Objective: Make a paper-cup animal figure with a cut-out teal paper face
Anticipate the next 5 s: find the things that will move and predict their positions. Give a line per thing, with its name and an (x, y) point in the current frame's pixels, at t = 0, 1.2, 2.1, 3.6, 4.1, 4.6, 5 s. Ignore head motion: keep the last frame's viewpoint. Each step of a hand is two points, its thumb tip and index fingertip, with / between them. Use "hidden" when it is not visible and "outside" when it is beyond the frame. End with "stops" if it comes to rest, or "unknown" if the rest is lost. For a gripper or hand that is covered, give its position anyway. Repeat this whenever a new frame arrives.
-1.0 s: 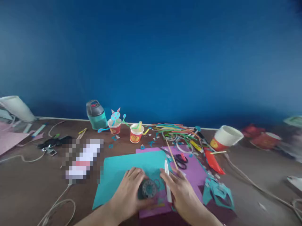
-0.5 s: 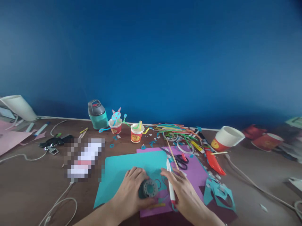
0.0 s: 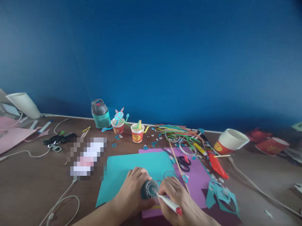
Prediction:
clear tape roll: (151, 188) (146, 191) (146, 189) (146, 175) (140, 167) stops
white marker with red end: (169, 203) (149, 172) (151, 198) (178, 163) (192, 150) (161, 174) (172, 159)
red marker cap: hidden hidden hidden hidden (183, 158) (151, 176) (155, 197)
left hand: (155, 202)/(152, 184) (158, 204)/(152, 181) (152, 196)/(150, 184) (144, 177)/(144, 164) (142, 172)/(144, 160) (150, 179)/(150, 178) (156, 202)/(159, 202)
right hand: (163, 195)/(161, 200) (152, 179)/(150, 184) (150, 192)/(148, 188) (174, 162)/(169, 157) (184, 159)/(181, 151) (154, 178)/(153, 176) (175, 151)/(168, 153)

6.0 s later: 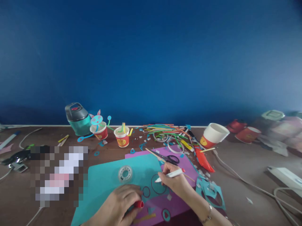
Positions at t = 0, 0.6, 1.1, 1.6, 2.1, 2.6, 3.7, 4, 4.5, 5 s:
white marker with red end: (170, 175) (169, 177) (170, 176) (171, 176) (171, 176) (170, 177) (176, 171) stops
right hand: (159, 173)/(166, 176) (159, 175)/(165, 179) (159, 173)/(165, 177) (162, 173)/(167, 176) (163, 175)/(168, 178) (161, 176)/(167, 179) (165, 169)/(171, 173) stops

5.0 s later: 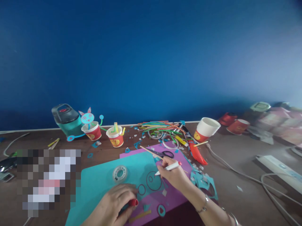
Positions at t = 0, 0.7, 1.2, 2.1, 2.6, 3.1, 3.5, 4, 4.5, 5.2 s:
red marker cap: (134, 203) (133, 203) (133, 202) (130, 193) stops
left hand: (134, 205)/(137, 206) (134, 205)/(137, 207) (134, 206)/(137, 206) (132, 198)/(139, 188) (133, 200)/(138, 193) stops
right hand: (159, 167)/(164, 170) (162, 169)/(166, 170) (161, 170)/(165, 171) (156, 167)/(162, 170) (155, 171)/(159, 174) (155, 171)/(160, 175) (155, 171)/(160, 175) (155, 170)/(160, 174) stops

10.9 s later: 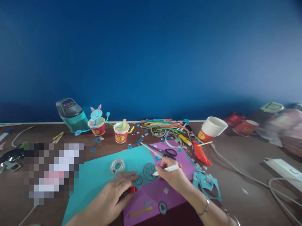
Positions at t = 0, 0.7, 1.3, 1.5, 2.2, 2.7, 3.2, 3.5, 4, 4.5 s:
white marker with red end: (168, 169) (167, 170) (168, 169) (167, 170) (169, 167) (169, 166) (171, 165) (171, 168) (175, 166) (169, 168)
long wooden stick: (159, 155) (159, 155) (159, 155) (159, 155) (159, 155) (159, 155) (162, 154) (171, 152) (174, 154) (174, 154)
right hand: (157, 167)/(162, 172) (156, 168)/(162, 173) (157, 167)/(163, 171) (156, 167)/(162, 171) (157, 164)/(162, 170) (159, 163)/(163, 167) (160, 160)/(165, 166) (159, 161)/(161, 167) (163, 158)/(162, 160) (159, 166)/(162, 171)

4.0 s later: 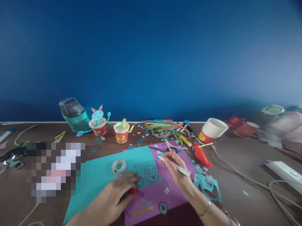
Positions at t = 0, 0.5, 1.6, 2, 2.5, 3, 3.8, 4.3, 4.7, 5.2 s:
white marker with red end: (176, 166) (169, 168) (169, 169) (169, 169) (170, 168) (170, 169) (169, 169) (169, 169) (172, 167) (165, 169)
left hand: (134, 197)/(139, 191) (136, 196)/(138, 194) (136, 195)/(138, 194) (136, 196)/(137, 195) (136, 196)/(138, 194) (136, 196)/(138, 195) stops
right hand: (164, 159)/(162, 161) (160, 166)/(162, 172) (159, 166)/(162, 172) (160, 166)/(162, 172) (160, 166)/(163, 171) (160, 167)/(163, 172) (160, 166)/(162, 172) (159, 167)/(162, 172) (161, 160)/(165, 169) (156, 167)/(160, 171)

